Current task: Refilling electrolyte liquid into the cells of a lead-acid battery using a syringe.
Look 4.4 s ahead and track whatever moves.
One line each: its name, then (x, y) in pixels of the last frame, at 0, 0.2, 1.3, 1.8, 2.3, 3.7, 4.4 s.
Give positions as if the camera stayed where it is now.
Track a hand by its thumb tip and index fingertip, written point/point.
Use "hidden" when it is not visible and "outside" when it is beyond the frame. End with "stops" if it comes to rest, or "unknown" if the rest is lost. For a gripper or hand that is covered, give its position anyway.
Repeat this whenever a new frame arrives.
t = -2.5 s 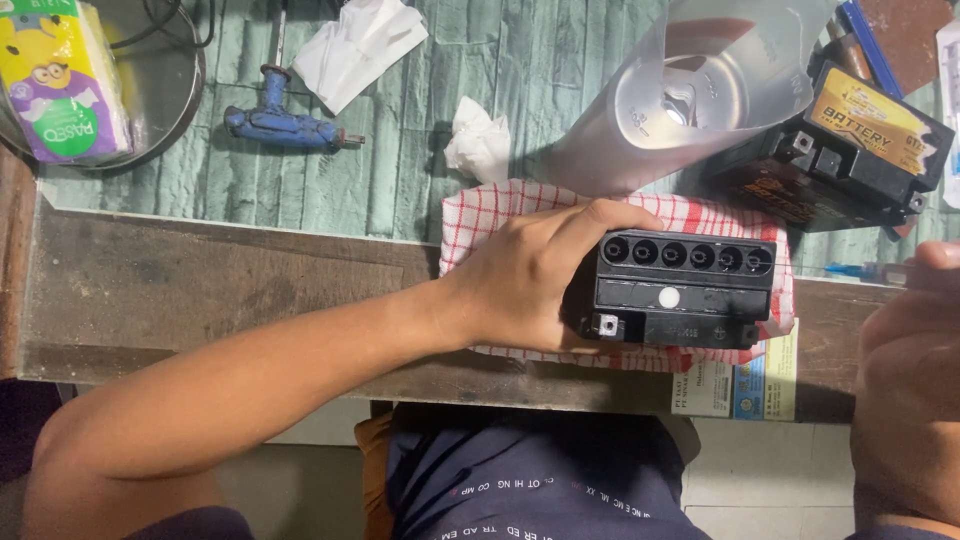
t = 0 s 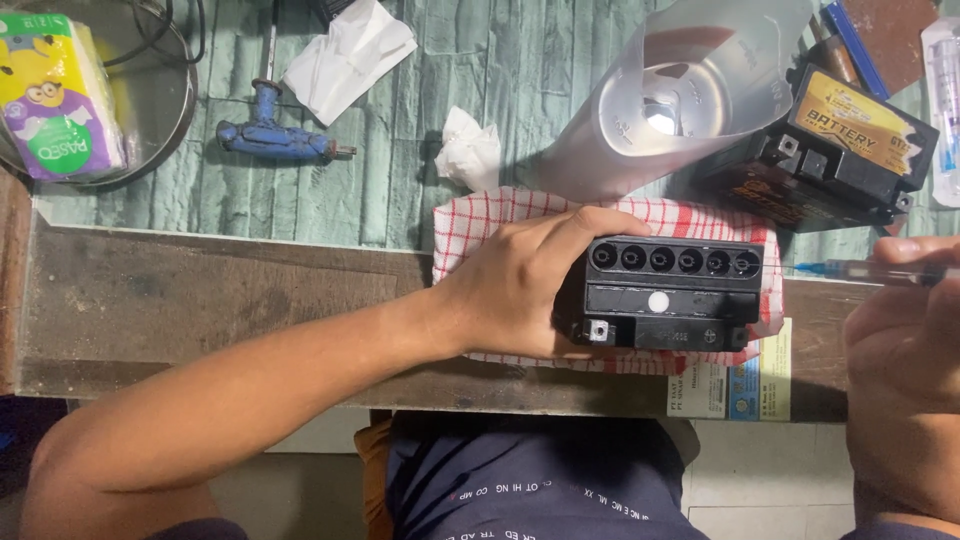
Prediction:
right hand: outside/(909, 265) (958, 291)/(887, 253) outside/(944, 265) outside outside/(891, 274) outside/(949, 272) outside/(935, 284)

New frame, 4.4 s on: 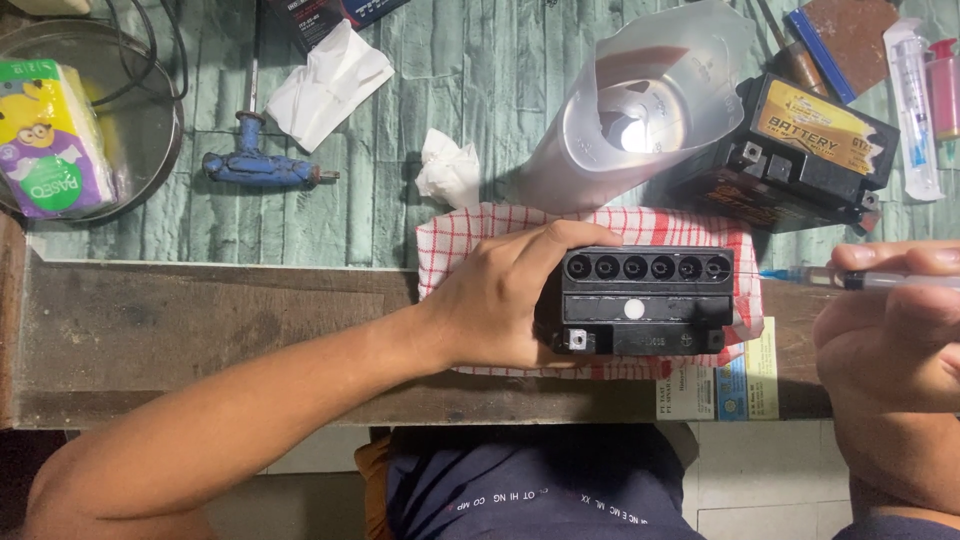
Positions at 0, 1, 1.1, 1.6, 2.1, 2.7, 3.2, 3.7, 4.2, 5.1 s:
clear plastic syringe with blue needle hub: (879, 280) (885, 284) (888, 283) (890, 284) (892, 286) (893, 289) (894, 288) (893, 288) (894, 290) (909, 300)
right hand: (950, 295)/(902, 276) (954, 298)/(917, 272) (951, 302)/(932, 292) (938, 297)/(939, 272) (935, 295)/(938, 275) (937, 298)/(927, 283) (930, 294)/(936, 276) (930, 292)/(921, 280) (924, 294)/(943, 269) (893, 295)/outside

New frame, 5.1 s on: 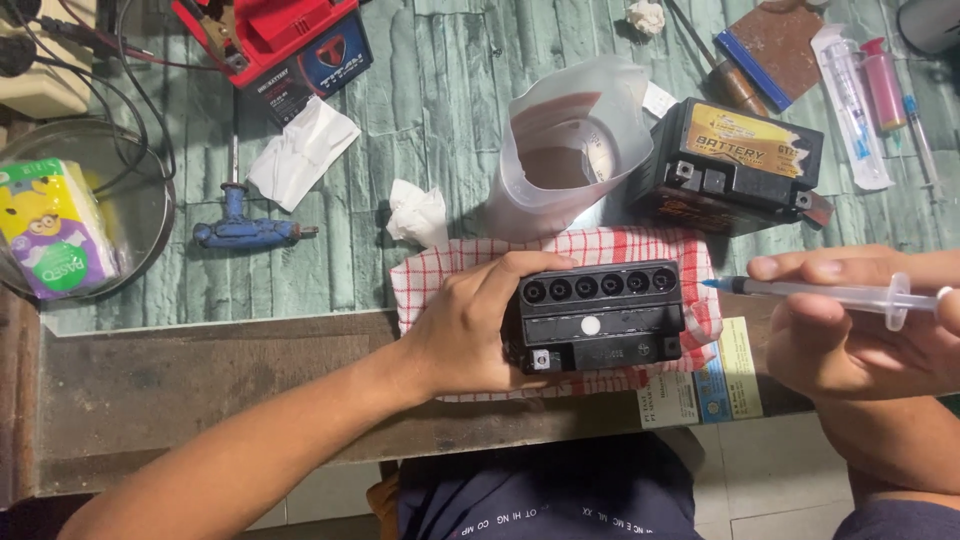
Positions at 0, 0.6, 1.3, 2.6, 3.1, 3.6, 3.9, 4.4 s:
clear plastic syringe with blue needle hub: (828, 294) outside (707, 37) (632, 40) (627, 12) (624, 34) (637, 33) (641, 40)
left hand: (576, 365)/(561, 265) (580, 372)/(568, 265) (572, 286)/(557, 264) (622, 90)/(590, 92) (631, 84)/(599, 69) (615, 103)/(609, 91) (626, 109)/(606, 98) (620, 116)/(606, 99)
right hand: (820, 291)/(946, 298) outside (660, 58)/outside outside/(649, 2) outside outside outside outside

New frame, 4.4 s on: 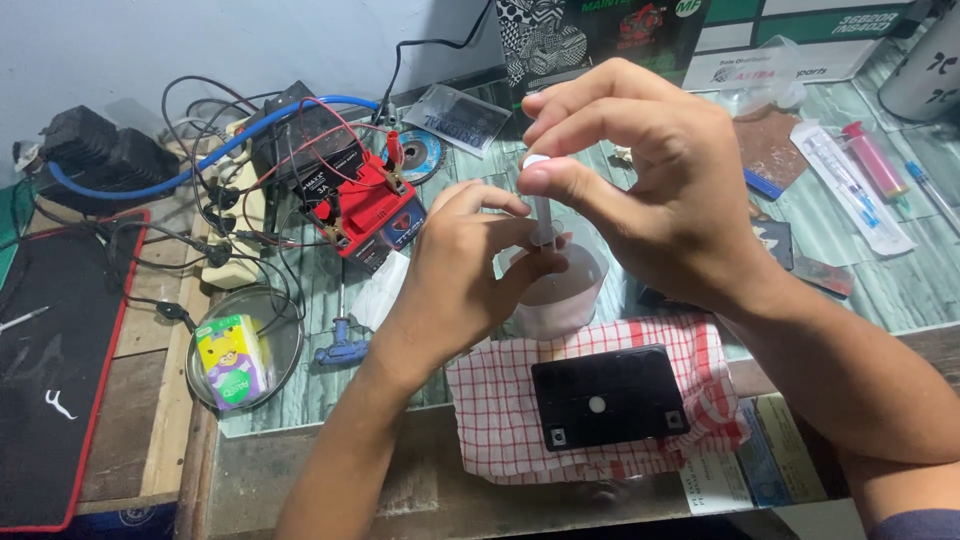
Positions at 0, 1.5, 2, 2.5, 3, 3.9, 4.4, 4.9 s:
clear plastic syringe with blue needle hub: (545, 228) (544, 232) (544, 233) (545, 233) (545, 233) (544, 231) (544, 233) (515, 211)
left hand: (564, 258)/(554, 248) (563, 261)/(556, 254) (563, 261)/(553, 254) (563, 264)/(552, 253) (565, 262)/(555, 253) (565, 262)/(552, 252) (565, 261)/(551, 251) (548, 259)/(529, 233)
right hand: (520, 165)/(536, 167) (516, 171)/(532, 172) (517, 173)/(532, 174) (519, 175)/(533, 173) (519, 174)/(534, 174) (520, 178)/(534, 174) (519, 177)/(534, 176) (524, 233)/(525, 78)

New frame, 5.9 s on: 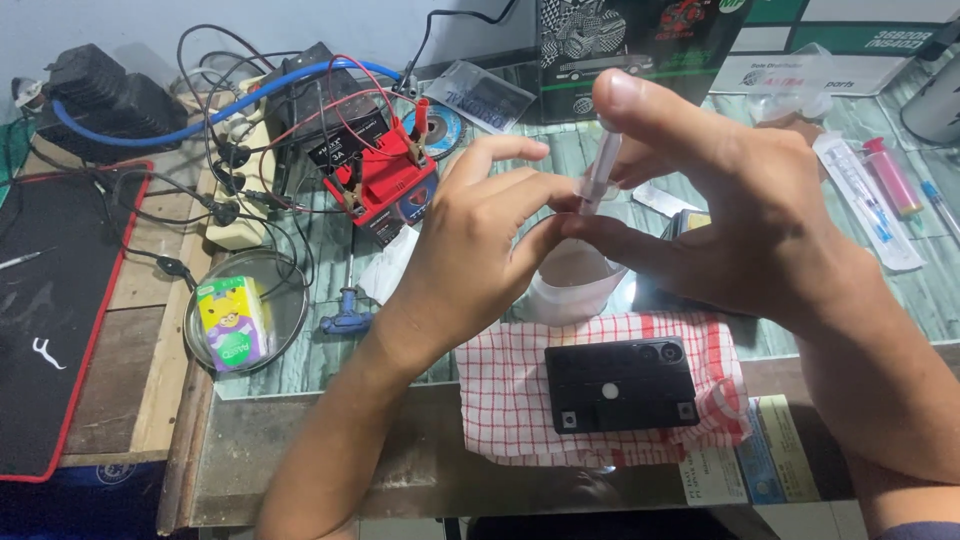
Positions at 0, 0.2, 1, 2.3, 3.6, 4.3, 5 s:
clear plastic syringe with blue needle hub: (594, 186) (591, 182) (832, 265) (848, 391) (874, 432) (860, 410) (858, 406)
left hand: (587, 222)/(578, 202) (588, 220)/(568, 207) (582, 475)/(577, 407) (582, 421)/(581, 353) (586, 419)/(581, 353) (589, 425)/(582, 352) (589, 426)/(582, 352)
right hand: (567, 223)/(615, 91) (567, 218)/(603, 98) (812, 273)/(811, 250) (836, 399)/(832, 359) (856, 401)/(797, 396) (850, 426)/(848, 367) (847, 399)/(819, 379)

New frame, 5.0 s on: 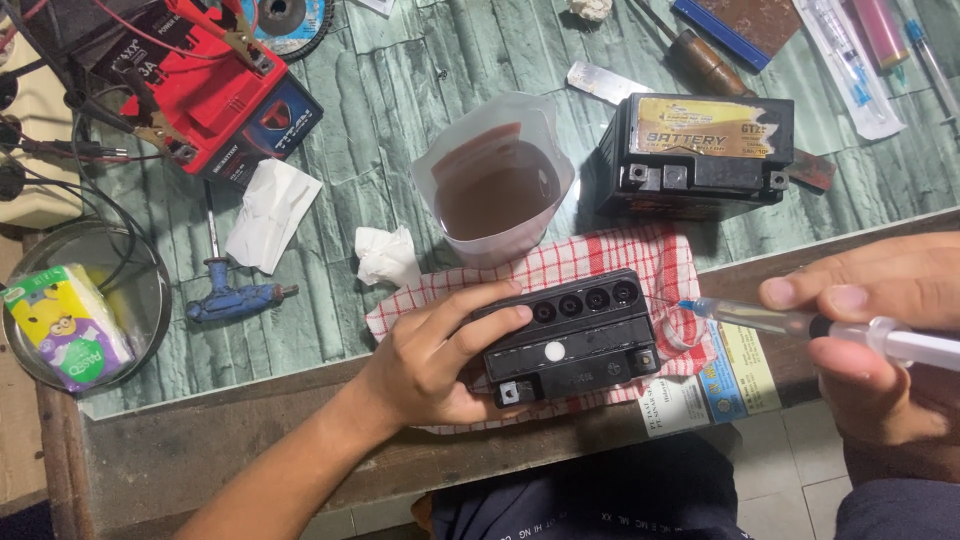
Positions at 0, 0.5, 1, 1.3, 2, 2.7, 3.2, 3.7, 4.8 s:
right hand: (838, 324)/(804, 301) (829, 304)/(755, 304) (822, 306)/(756, 310) (820, 308)/(755, 307) (819, 307)/(756, 308) (825, 303)/(758, 302) (821, 303)/(754, 304) (827, 304)/(754, 304) (832, 311)/(766, 311)

